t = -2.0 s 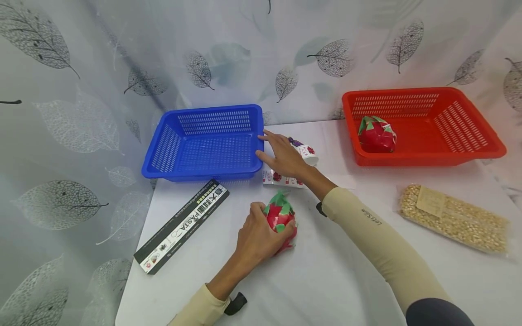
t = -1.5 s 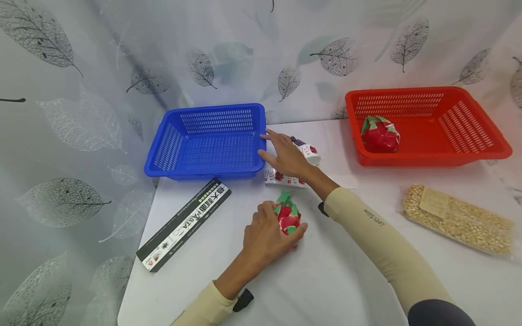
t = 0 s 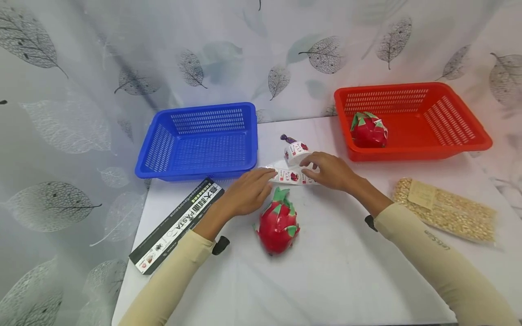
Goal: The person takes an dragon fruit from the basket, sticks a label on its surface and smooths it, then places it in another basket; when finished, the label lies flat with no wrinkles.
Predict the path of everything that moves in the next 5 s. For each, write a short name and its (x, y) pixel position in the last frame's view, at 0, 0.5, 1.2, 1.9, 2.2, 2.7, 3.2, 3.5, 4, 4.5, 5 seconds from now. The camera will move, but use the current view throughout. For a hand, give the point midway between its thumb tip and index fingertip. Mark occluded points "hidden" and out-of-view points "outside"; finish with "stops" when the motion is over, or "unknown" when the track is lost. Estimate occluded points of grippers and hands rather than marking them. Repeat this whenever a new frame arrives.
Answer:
white fruit label sticker: (309, 178) (309, 178) (309, 178) (309, 178) (309, 178) (307, 178) (309, 177) (314, 176) (321, 173) (313, 173) (278, 221)
right hand: (304, 171) (307, 176) (305, 178) (304, 176) (304, 176) (304, 178) (307, 176) (316, 174) (330, 171) (325, 172) (292, 208)

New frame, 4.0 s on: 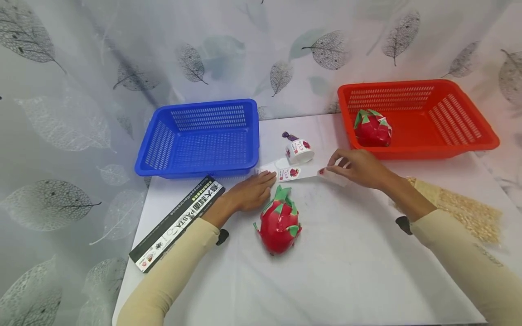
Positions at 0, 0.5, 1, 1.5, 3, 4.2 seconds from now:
white fruit label sticker: (324, 172) (317, 173) (281, 221) (273, 236) (274, 232) (275, 228)
left hand: (276, 184) (276, 184) (275, 181) (270, 201) (281, 212) (280, 221)
right hand: (333, 170) (329, 172) (295, 209) (284, 226) (284, 223) (276, 219)

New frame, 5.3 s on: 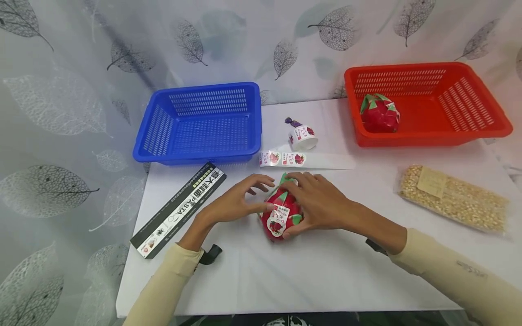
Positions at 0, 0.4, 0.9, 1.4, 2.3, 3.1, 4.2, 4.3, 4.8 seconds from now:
red dragon fruit with green tips: (281, 214) (281, 215) (278, 220) (285, 216) (290, 214) (313, 204) (442, 106) (443, 104) (436, 105)
white fruit label sticker: (277, 220) (276, 220) (274, 230) (285, 225) (293, 221) (321, 212) (453, 108) (455, 103) (443, 103)
left hand: (275, 196) (261, 185) (269, 177) (284, 164) (288, 160) (293, 153) (371, 126) stops
right hand: (283, 211) (274, 220) (267, 229) (278, 224) (284, 222) (309, 212) (438, 107) (443, 102) (434, 104)

